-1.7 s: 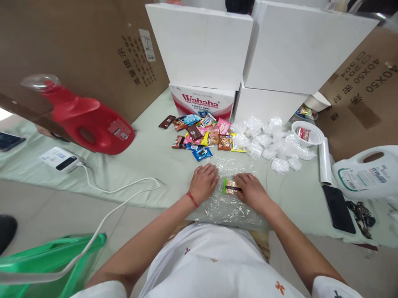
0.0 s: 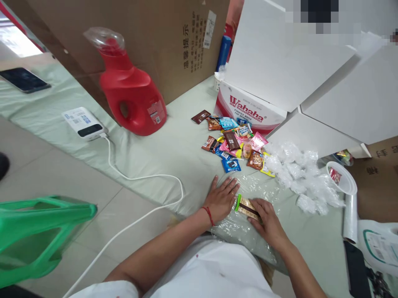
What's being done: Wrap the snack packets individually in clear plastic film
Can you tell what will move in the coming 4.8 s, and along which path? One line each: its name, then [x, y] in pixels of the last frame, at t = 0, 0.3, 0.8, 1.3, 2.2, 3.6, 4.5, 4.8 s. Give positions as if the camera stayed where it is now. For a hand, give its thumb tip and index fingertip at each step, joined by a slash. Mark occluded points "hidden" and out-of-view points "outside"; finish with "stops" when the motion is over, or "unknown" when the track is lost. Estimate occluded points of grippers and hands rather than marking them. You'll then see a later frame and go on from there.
dark brown snack packet: [232, 141] [232, 141] [238, 144] [257, 208] [253, 210] stops
dark brown snack packet: [201, 117] [201, 117] [201, 117] [201, 117] [201, 117] [201, 117] [178, 151] [263, 182]
left hand: [236, 198]/[241, 186] [236, 198]/[241, 186] [236, 198]/[241, 187] [236, 197]/[241, 186] [218, 208]/[227, 202] [222, 203]/[227, 191] [219, 203]/[222, 200] [221, 201]/[227, 191]
right hand: [250, 217]/[248, 201] [255, 196]/[252, 187] [238, 151]/[242, 146] [261, 216]/[259, 201] [288, 227]/[281, 226] [194, 142]/[199, 137] [186, 155]/[182, 149] [263, 190]/[259, 176]

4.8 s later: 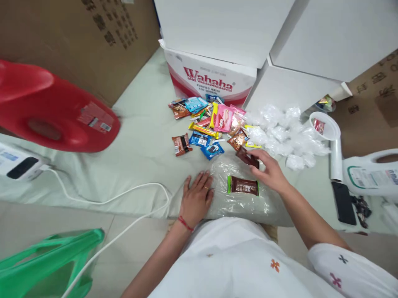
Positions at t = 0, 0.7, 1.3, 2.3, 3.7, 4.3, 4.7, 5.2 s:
green-edged cracker packet: [231, 185] [231, 185] [231, 185] hidden [239, 183] [243, 183] [241, 181] [246, 185]
dark brown snack packet: [248, 157] [245, 185] [245, 185] [251, 184] [242, 182] [243, 180] [241, 180] [244, 183]
clear plastic film sheet: [243, 190] [243, 190] [249, 191] [246, 175] [245, 182] [251, 183] [249, 183] [249, 185]
left hand: [211, 189]/[215, 177] [206, 216]/[218, 206] [217, 212]/[220, 213] [247, 190]/[256, 185] unknown
right hand: [248, 167]/[240, 154] [270, 210]/[263, 201] [282, 216]/[275, 217] [274, 170]/[267, 164] [251, 194]/[236, 189] [247, 193]/[234, 191] [248, 197]/[235, 193] [262, 182]/[260, 169]

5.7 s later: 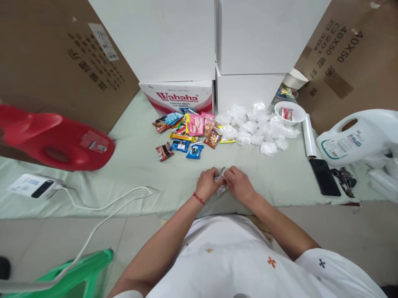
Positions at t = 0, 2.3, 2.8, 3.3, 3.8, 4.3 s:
green-edged cracker packet: [221, 181] [300, 103] [295, 112] stops
clear plastic film sheet: [221, 180] [300, 103] [295, 112] stops
clear plastic film sheet: [269, 148] [269, 148] [267, 147] [256, 143] [253, 149] [237, 171]
left hand: [221, 180]/[218, 179] [206, 187]/[209, 184] [205, 187]/[209, 184] [202, 186]/[204, 186] [216, 184]/[217, 186] [224, 161]/[220, 164]
right hand: [228, 176]/[226, 180] [298, 97]/[300, 108] [272, 135]/[268, 137] [252, 139]/[249, 143] [250, 141]/[250, 144] [256, 173]/[256, 177]

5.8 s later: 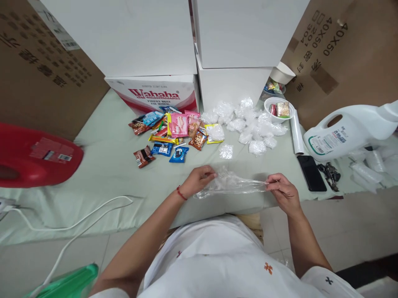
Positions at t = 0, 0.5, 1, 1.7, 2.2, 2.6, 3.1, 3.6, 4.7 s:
clear plastic film sheet: [229, 183] [223, 180] [214, 178] [213, 177] [214, 187] [217, 186] [217, 188] [211, 189] [211, 189]
crumpled plastic film wad: [226, 151] [226, 151] [226, 151] [226, 151] [226, 151] [226, 151] [226, 151] [226, 151] [225, 117]
left hand: [220, 178]/[215, 178] [200, 178]/[199, 178] [195, 185]/[191, 187] [174, 168]/[182, 176] [172, 175]/[169, 175] [197, 163]/[196, 154] [181, 156]/[181, 160] [205, 183]/[206, 179] [194, 184]/[196, 170]
right hand: [270, 187]/[265, 191] [273, 176]/[268, 176] [238, 171]/[235, 168] [234, 175]/[238, 161] [248, 190]/[245, 181] [251, 188]/[248, 180] [253, 192]/[250, 183] [255, 165]/[253, 163] [228, 130]/[230, 127]

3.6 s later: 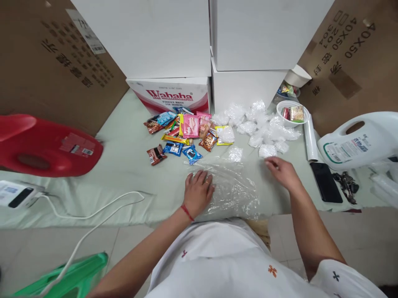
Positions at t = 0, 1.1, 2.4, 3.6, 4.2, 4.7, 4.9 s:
pink wafer packet: [191, 126] [191, 126] [191, 126] [213, 179] [214, 181] stops
crumpled plastic film wad: [235, 154] [236, 119] hidden hidden hidden hidden hidden
left hand: [213, 184]/[214, 180] [202, 185]/[204, 171] [198, 183]/[203, 171] [196, 182]/[201, 169] [196, 183]/[201, 169] [190, 186]/[194, 175] [191, 218]/[196, 201]
right hand: [265, 169]/[262, 167] [238, 132]/[240, 129] [212, 154]/[205, 148] [214, 189]/[208, 169] [211, 193]/[211, 172] [229, 206]/[224, 187] [247, 223]/[239, 210]

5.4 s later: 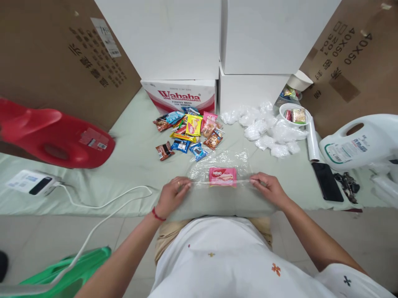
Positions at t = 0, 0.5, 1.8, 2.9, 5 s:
clear plastic film sheet: [221, 172] [226, 168] [213, 174] [226, 174] [301, 103]
yellow snack packet: [222, 183] [224, 183] [217, 182] [223, 179] [301, 102]
pink wafer packet: [223, 175] [223, 174] [219, 176] [221, 173] [302, 104]
left hand: [190, 184]/[192, 185] [210, 169]/[213, 162] unknown
right hand: [252, 181]/[248, 182] [247, 171]/[246, 174] [223, 185]/[212, 184] [232, 197]/[225, 198] [304, 100]/[307, 105]

